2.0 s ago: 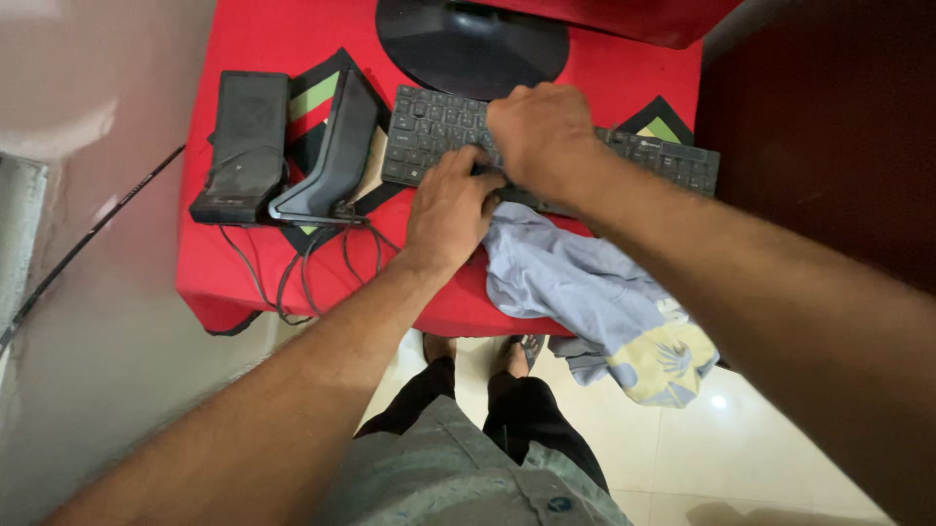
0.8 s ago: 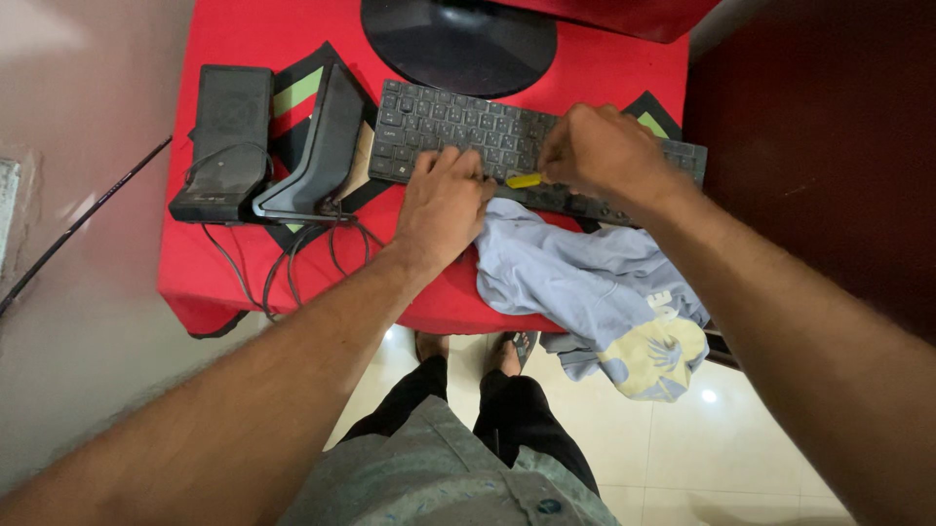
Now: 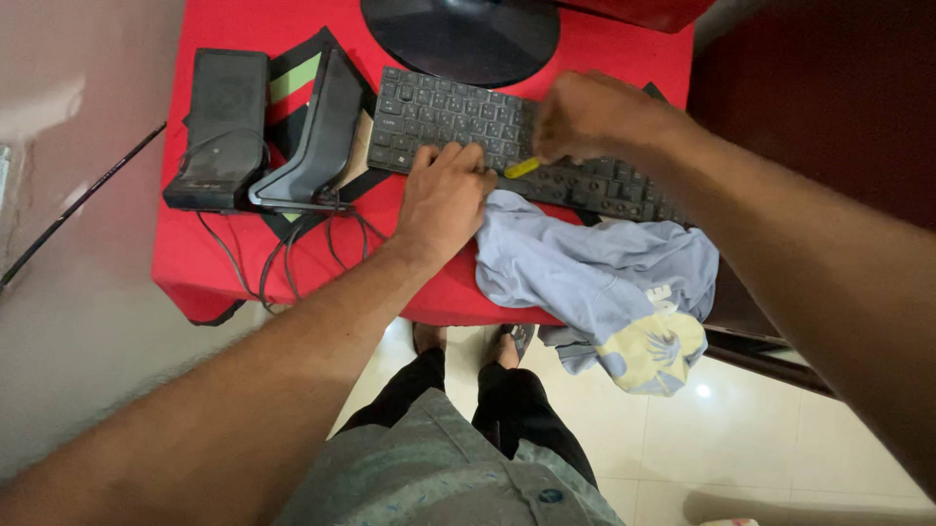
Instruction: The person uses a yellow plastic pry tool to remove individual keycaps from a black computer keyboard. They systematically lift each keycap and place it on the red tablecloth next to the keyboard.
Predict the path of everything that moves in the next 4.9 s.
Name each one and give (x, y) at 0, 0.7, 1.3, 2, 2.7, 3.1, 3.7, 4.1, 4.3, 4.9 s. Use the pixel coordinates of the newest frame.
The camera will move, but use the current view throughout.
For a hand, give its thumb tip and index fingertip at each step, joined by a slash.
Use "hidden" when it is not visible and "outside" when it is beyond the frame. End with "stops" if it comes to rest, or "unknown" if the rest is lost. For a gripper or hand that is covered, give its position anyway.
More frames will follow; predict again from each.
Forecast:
yellow-tipped pry tool: (524, 168) (519, 178) (521, 179) (529, 180) (544, 199) (520, 187) (509, 174) (503, 166) (500, 160) (501, 155)
black keycap: hidden hidden hidden (490, 164) (426, 223) (426, 224) hidden hidden hidden hidden
left hand: (480, 199)/(494, 182) (482, 197)/(491, 185) (479, 199)/(491, 188) (503, 173)/(503, 154) (435, 250)/(426, 225) (425, 239)/(417, 213) (454, 189)/(452, 168) (472, 198)/(471, 167) stops
right hand: (553, 156)/(553, 154) (544, 158)/(551, 160) (539, 174)/(543, 165) (545, 195)/(543, 185) (558, 216)/(558, 208) (538, 206)/(536, 195) (533, 183)/(526, 170) (527, 169)/(520, 154) (521, 158)/(524, 145) (533, 141)/(523, 131)

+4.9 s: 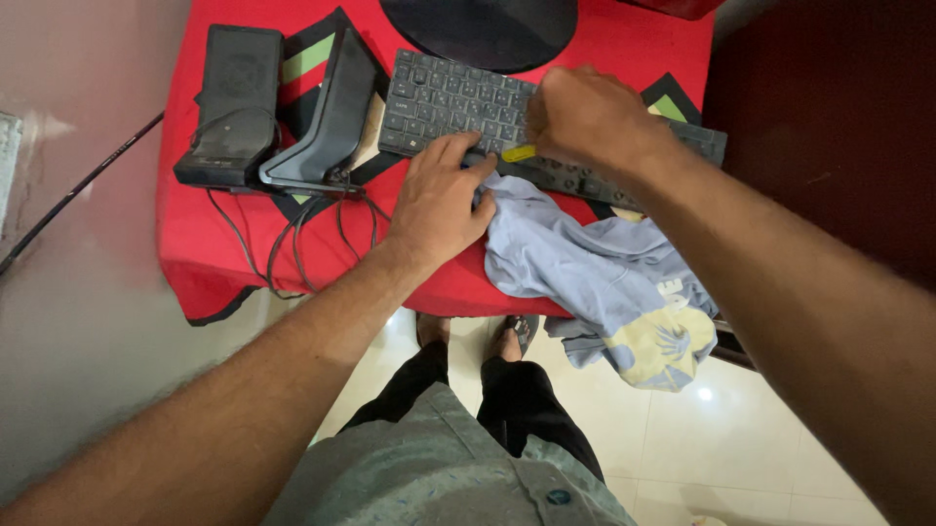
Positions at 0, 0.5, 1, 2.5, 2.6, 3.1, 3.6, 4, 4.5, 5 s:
left hand: (489, 198)/(492, 159) (488, 200)/(491, 162) (485, 204)/(490, 161) (482, 204)/(485, 159) (482, 205)/(485, 159) (482, 210)/(486, 162) (481, 209)/(483, 166) (482, 209)/(483, 162) (483, 211)/(484, 166) (486, 172)/(492, 153)
right hand: (555, 139)/(544, 129) (539, 151)/(542, 146) (541, 156)/(549, 158) (534, 158)/(533, 149) (532, 158)/(530, 155) (540, 159)/(546, 153) (534, 149)/(542, 137) (530, 165)/(529, 156) (528, 170)/(529, 167) (534, 173)/(531, 164)

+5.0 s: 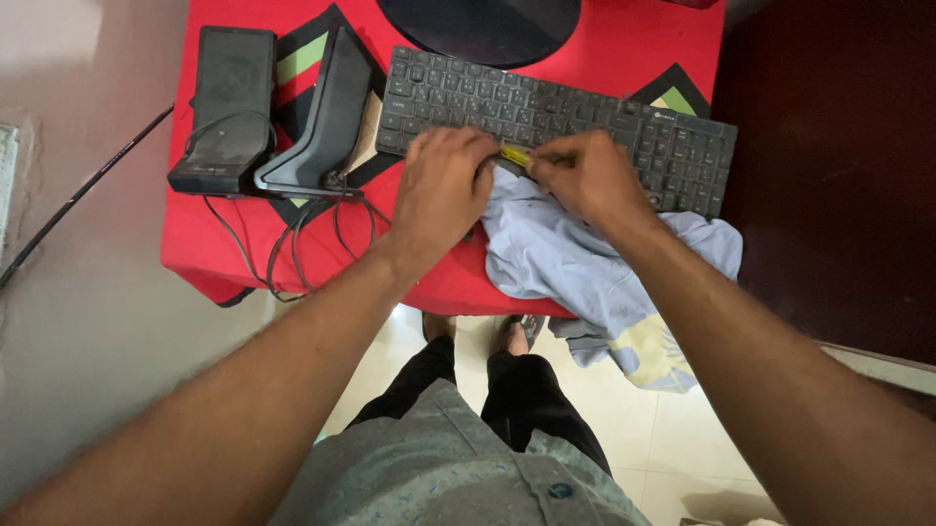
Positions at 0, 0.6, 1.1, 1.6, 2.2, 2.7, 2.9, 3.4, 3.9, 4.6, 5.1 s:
yellow-tipped pry tool: (519, 156) (529, 163) (498, 199) (698, 212) (606, 213) (616, 223) (620, 228) (575, 225) (608, 194) (595, 173) (612, 175)
light blue cloth with yellow print: (597, 278) (597, 278) (598, 294) (637, 282) (621, 290) (626, 290) (627, 291) (633, 288) (655, 298) stops
black keycap: hidden (469, 137) (432, 140) (422, 139) (435, 191) hidden hidden hidden hidden hidden hidden
left hand: (488, 169)/(494, 149) (482, 147)/(474, 121) (438, 155)/(427, 141) (433, 145)/(424, 129) (439, 198)/(436, 183) (442, 188)/(432, 173) (447, 183)/(443, 170) (449, 198)/(452, 163) (459, 204)/(467, 155) (467, 210)/(474, 140) (461, 213)/(459, 145)
right hand: (538, 169)/(535, 160) (533, 184)/(541, 168) (516, 222)/(515, 197) (695, 244)/(715, 229) (593, 241)/(611, 203) (621, 260)/(630, 231) (626, 263)/(637, 237) (577, 257)/(595, 225) (588, 200)/(609, 180) (623, 209)/(617, 179) (637, 210)/(632, 191)

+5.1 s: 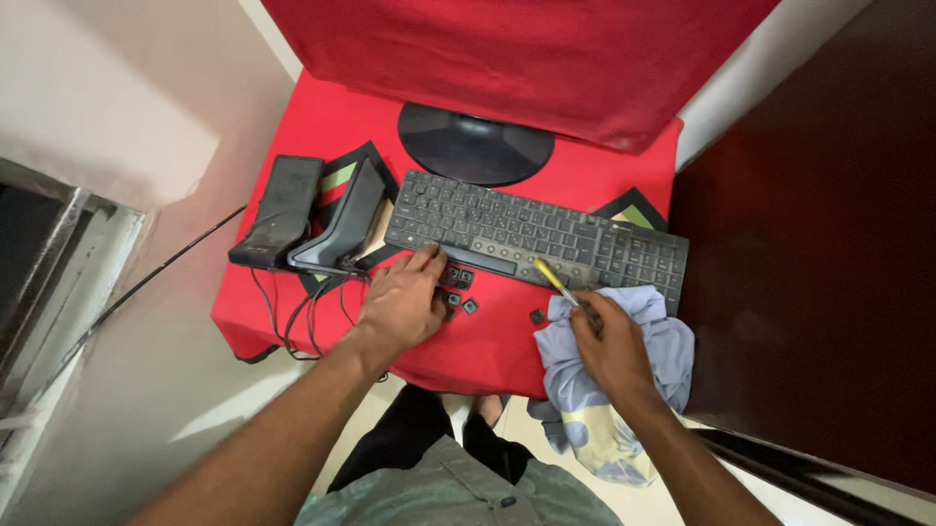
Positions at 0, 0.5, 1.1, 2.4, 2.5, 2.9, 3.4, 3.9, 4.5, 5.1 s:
yellow-tipped pry tool: (557, 282) (539, 281) (483, 255) (484, 252) (486, 258) (479, 266) (466, 256) (477, 264) (468, 253) (471, 260)
right hand: (575, 311)/(576, 296) (550, 305)/(554, 287) (503, 273)/(500, 259) (514, 250)/(512, 250) (513, 262)/(508, 261) (502, 278)/(500, 274) (489, 238)/(489, 240) (498, 275)/(499, 273) (485, 229)/(492, 223) (490, 271)/(493, 266)

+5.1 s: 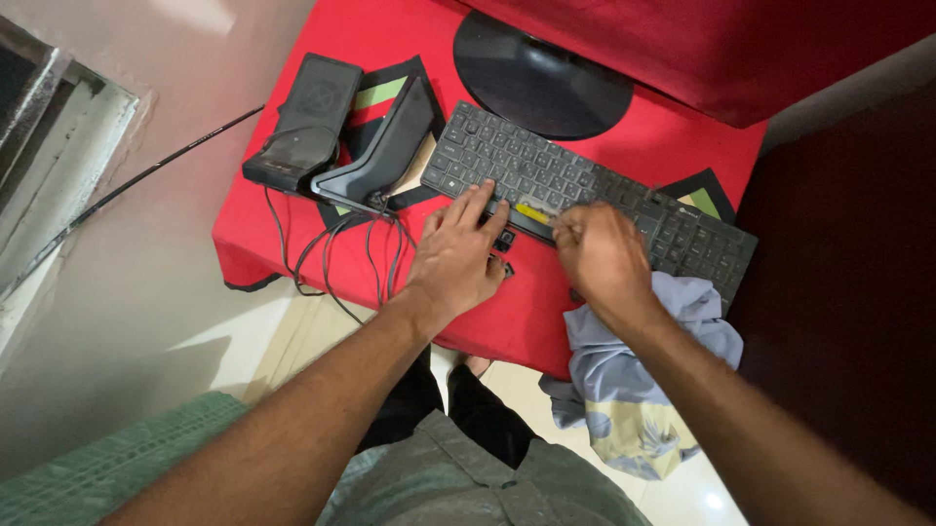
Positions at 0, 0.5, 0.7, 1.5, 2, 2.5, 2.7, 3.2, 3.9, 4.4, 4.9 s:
yellow-tipped pry tool: (537, 215) (540, 220) (540, 220) (539, 218) (539, 214) (529, 213) (529, 213) (526, 213) (529, 215) (529, 216) (561, 194)
left hand: (494, 265)/(502, 204) (493, 266)/(502, 205) (492, 265)/(501, 204) (494, 265)/(502, 204) (495, 267)/(504, 203) (496, 271)/(504, 206) (497, 272)/(505, 206) (495, 270)/(505, 207) (494, 269)/(502, 206) (496, 269)/(504, 207) (492, 275)/(504, 224)
right hand: (558, 231)/(560, 225) (559, 235)/(557, 229) (559, 236)/(558, 229) (561, 235)/(562, 228) (558, 218)/(567, 224) (541, 222)/(556, 225) (544, 223)/(546, 226) (545, 211)/(555, 209) (538, 227)/(542, 232) (538, 228)/(543, 235) (576, 203)/(578, 203)

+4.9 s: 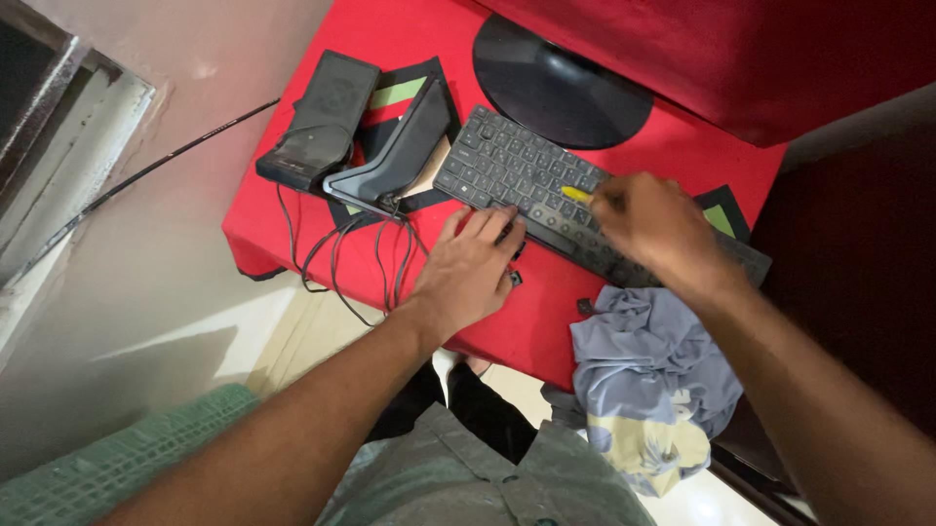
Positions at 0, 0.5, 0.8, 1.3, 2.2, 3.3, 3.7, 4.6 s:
yellow-tipped pry tool: (579, 194) (578, 201) (566, 203) (561, 211) (544, 217) (536, 214) (538, 212) (544, 218)
left hand: (504, 273)/(519, 222) (518, 285)/(537, 230) (518, 280)/(531, 226) (515, 277)/(524, 212) stops
right hand: (595, 204)/(596, 205) (591, 215)/(592, 210) (579, 216)/(577, 204) (571, 220)/(571, 212) (568, 212)/(566, 211) (562, 198)/(558, 192) (562, 199)/(557, 182) (562, 223)/(562, 223)

